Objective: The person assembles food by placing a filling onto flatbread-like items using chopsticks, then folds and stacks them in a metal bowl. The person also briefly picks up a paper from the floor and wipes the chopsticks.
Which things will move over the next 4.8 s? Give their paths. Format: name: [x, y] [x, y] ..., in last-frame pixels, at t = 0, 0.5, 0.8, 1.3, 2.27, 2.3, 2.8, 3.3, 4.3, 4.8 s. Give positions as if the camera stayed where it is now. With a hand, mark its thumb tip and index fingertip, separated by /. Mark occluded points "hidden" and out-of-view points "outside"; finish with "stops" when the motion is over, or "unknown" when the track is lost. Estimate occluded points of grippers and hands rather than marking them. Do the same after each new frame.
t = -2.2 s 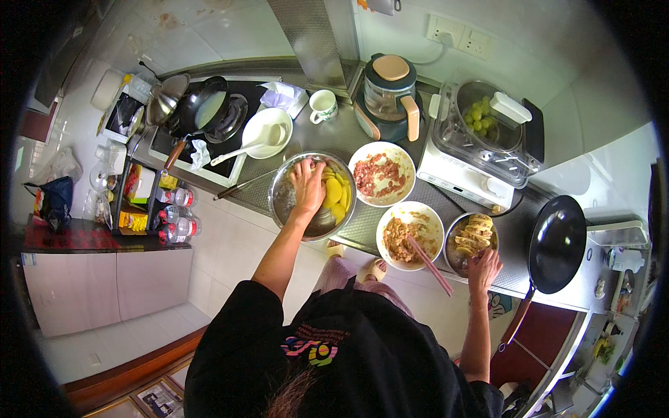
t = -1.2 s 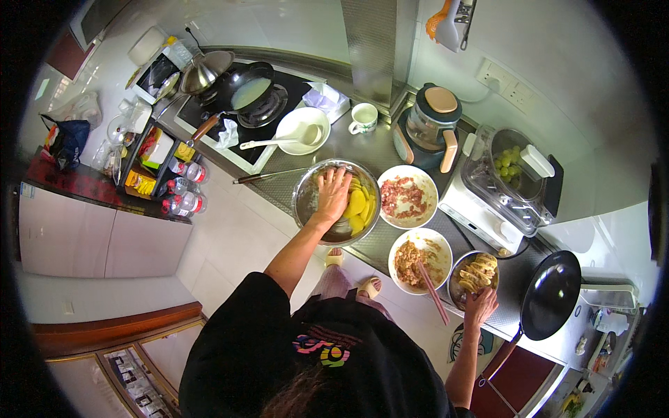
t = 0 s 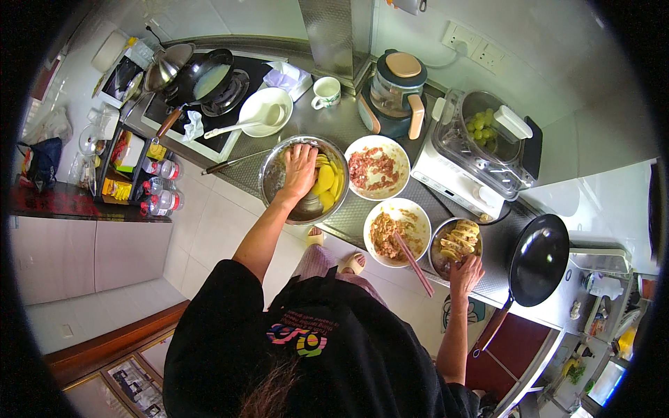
stack of yellow potato slices: [320, 162] [313, 167] [313, 167] [292, 168] [451, 270] [452, 271] [451, 268] [444, 262] [438, 264] [437, 264]
left hand: [312, 169]/[315, 152] [305, 173]/[310, 154] [308, 174]/[312, 156] [290, 176]/[296, 154] [434, 270]/[449, 257] [434, 269]/[450, 257] [434, 263]/[445, 253] [424, 266]/[440, 248] [437, 252]/[435, 246] [437, 249]/[437, 239]
right hand: [455, 263]/[468, 258] [453, 263]/[468, 257] [453, 263]/[468, 257] [451, 261]/[465, 257] [465, 261]/[466, 257] [467, 262]/[469, 258] [460, 273]/[460, 263] [453, 260]/[453, 254] [441, 250]/[451, 248] [439, 244]/[452, 246]

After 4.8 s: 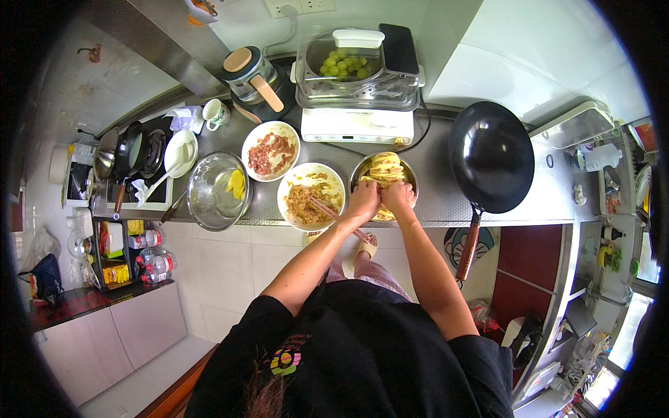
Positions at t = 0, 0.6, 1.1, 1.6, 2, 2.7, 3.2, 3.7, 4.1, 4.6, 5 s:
left hand: [376, 196]/[373, 187] [369, 194]/[371, 194] [355, 190]/[362, 189] [362, 203]/[365, 193] [363, 200]/[368, 192] [358, 202]/[367, 191] [356, 183]/[363, 175] [360, 183]/[363, 176] [352, 187]/[355, 180] [354, 188]/[356, 182] [354, 206]/[356, 193]
right hand: [379, 191]/[397, 187] [386, 198]/[390, 190] [394, 201]/[388, 191] [391, 200]/[387, 192] [393, 200]/[389, 192] [393, 197]/[393, 191] [401, 188]/[400, 182] stops

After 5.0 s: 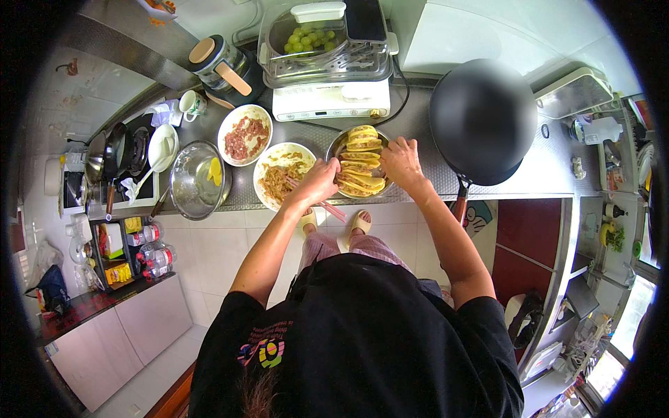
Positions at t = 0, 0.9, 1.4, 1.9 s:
left hand: [333, 184]/[335, 170] [338, 183]/[338, 172] [333, 177]/[338, 170] [325, 166]/[329, 165]
right hand: [385, 159]/[387, 158] [383, 187]/[378, 176] [387, 183]/[378, 175] [390, 174]/[386, 170]

